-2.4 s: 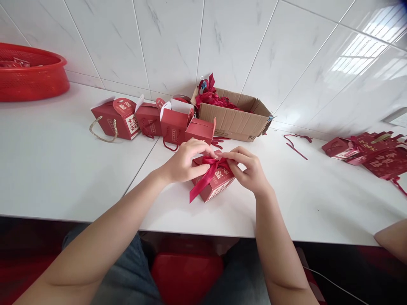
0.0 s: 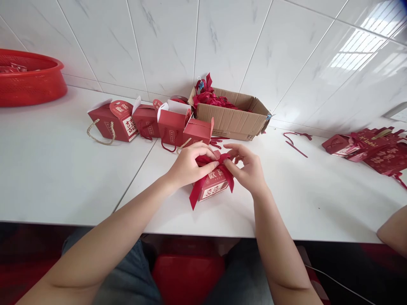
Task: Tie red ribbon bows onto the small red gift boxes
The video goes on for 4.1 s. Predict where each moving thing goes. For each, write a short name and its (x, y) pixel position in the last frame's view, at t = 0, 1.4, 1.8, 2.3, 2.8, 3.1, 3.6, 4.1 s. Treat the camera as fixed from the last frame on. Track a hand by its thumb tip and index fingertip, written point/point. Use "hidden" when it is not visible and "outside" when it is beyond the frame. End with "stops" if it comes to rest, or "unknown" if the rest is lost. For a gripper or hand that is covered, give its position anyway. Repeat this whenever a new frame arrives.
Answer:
small red gift box: (211, 178) (212, 178) (211, 178) (211, 178) (210, 178) (210, 178) (210, 179) (267, 153)
red ribbon bow: (217, 162) (218, 165) (211, 165) (209, 166) (208, 165) (209, 165) (210, 165) (272, 140)
left hand: (218, 163)/(218, 162) (217, 164)/(213, 166) (208, 155)/(210, 156) (202, 158)/(198, 162) (201, 156)/(197, 160) (203, 150)/(201, 149) (192, 146)/(187, 137) (197, 151)/(191, 133)
right hand: (228, 161)/(223, 149) (230, 162)/(223, 162) (231, 163)/(219, 158) (230, 164)/(212, 167) (230, 165)/(212, 167) (236, 165)/(227, 144) (220, 196)/(213, 147) (263, 147)/(294, 143)

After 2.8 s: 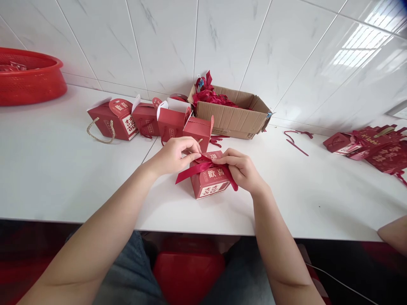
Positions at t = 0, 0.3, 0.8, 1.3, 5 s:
small red gift box: (210, 176) (209, 176) (210, 177) (268, 151) (289, 145)
red ribbon bow: (208, 164) (207, 163) (208, 164) (273, 138) (287, 136)
left hand: (201, 155)/(197, 158) (203, 148)/(201, 148) (192, 144)/(187, 136) (197, 150)/(190, 131) (211, 149)/(195, 139)
right hand: (229, 163)/(212, 165) (235, 163)/(227, 142) (220, 195)/(213, 145) (263, 145)/(294, 141) unknown

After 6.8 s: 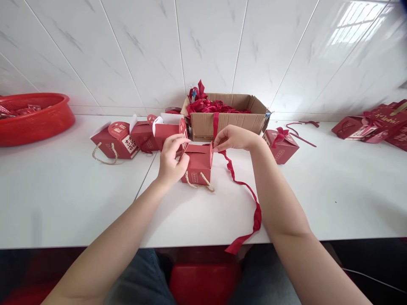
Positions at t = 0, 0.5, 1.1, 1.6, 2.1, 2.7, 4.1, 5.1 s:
left hand: (184, 155)/(191, 143) (195, 155)/(195, 156) (201, 159)/(203, 155) (200, 158)/(195, 147) (202, 158)/(193, 145) (202, 157)/(193, 146) (196, 155)/(198, 148) (196, 155)/(198, 153)
right hand: (215, 151)/(215, 151) (215, 154)/(212, 153) (219, 158)/(213, 157) (220, 161)/(207, 158) (210, 151)/(206, 152) (205, 154)/(209, 144) (202, 152)/(209, 147) (197, 152)/(204, 142)

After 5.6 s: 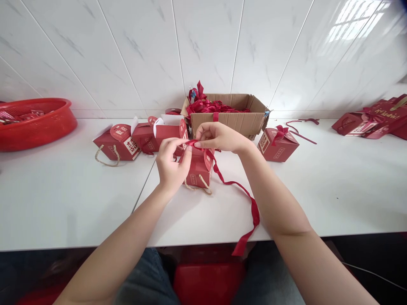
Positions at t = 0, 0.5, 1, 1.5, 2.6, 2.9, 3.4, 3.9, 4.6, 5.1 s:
small red gift box with rope handles: (198, 168) (197, 167) (197, 169) (198, 168) (207, 172) (209, 173) (208, 175) (205, 174) (213, 174) (215, 176)
long red satin ribbon: (235, 184) (233, 184) (231, 182) (231, 181) (222, 176) (220, 173) (212, 173) (200, 178) (202, 203) (205, 205)
left hand: (190, 148)/(188, 142) (178, 143)/(173, 140) (181, 143)/(174, 139) (184, 141)/(182, 146) (158, 137)/(165, 135) (162, 137)/(162, 140) (164, 136)/(162, 141) (189, 147)/(185, 147) (217, 168)/(216, 156) (219, 171)/(218, 159)
right hand: (195, 147)/(200, 142) (192, 141)/(190, 143) (188, 149)/(187, 152) (188, 148)/(187, 151) (220, 163)/(204, 149) (216, 164)/(210, 158) (214, 171)/(216, 166) (205, 170)/(210, 167) (226, 149)/(219, 157) (223, 154)/(225, 160)

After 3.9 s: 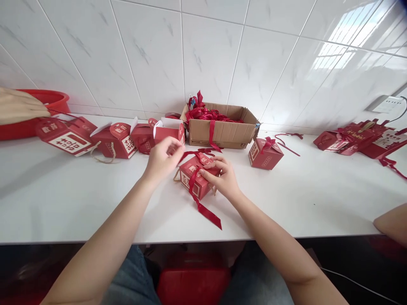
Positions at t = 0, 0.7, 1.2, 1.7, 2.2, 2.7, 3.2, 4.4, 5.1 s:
small red gift box with rope handles: (199, 175) (206, 176) (208, 178) (209, 178) (208, 177) (208, 177) (210, 180) (215, 183) (211, 181)
long red satin ribbon: (194, 178) (194, 202) (197, 204) (212, 162) (213, 160) (216, 159) (222, 154) (231, 117) (219, 117)
left hand: (187, 149)/(183, 149) (211, 170)/(211, 159) (213, 173)/(212, 162) (214, 173)/(213, 164) (187, 200)/(186, 214) (191, 210)/(189, 216) (171, 89)/(172, 85) (226, 55)/(233, 64) (232, 62)/(230, 67)
right hand: (200, 171)/(204, 169) (220, 154)/(214, 161) (217, 157)/(218, 163) (218, 155)/(216, 172) (235, 146)/(227, 149) (244, 145)/(241, 145) (263, 96)/(261, 98) (234, 51)/(238, 75) (221, 68)/(223, 87)

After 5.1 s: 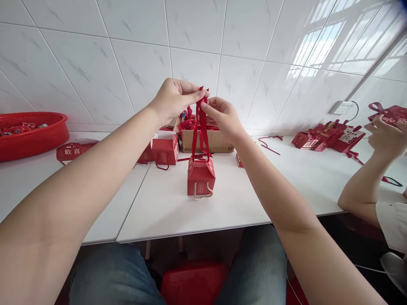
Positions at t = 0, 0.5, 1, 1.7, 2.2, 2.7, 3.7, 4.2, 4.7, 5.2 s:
long red satin ribbon: (203, 130) (200, 132) (205, 127) (207, 123) (210, 126) (212, 135) (207, 129) (205, 164) stops
left hand: (208, 93)/(207, 96) (205, 93)/(202, 94) (197, 165)/(196, 160) (207, 96)/(203, 100) (209, 133)/(210, 135) (208, 139)/(206, 145) (204, 120)/(201, 123) (168, 155)/(160, 160) (196, 159)/(197, 156) (199, 167)/(200, 165)
right hand: (200, 100)/(203, 109) (188, 100)/(197, 112) (197, 94)/(201, 108) (198, 91)/(202, 109) (203, 93)/(204, 115) (203, 105)/(207, 119) (224, 137)/(220, 145) (249, 171)/(247, 180) (213, 163)/(211, 155) (211, 169)/(210, 165)

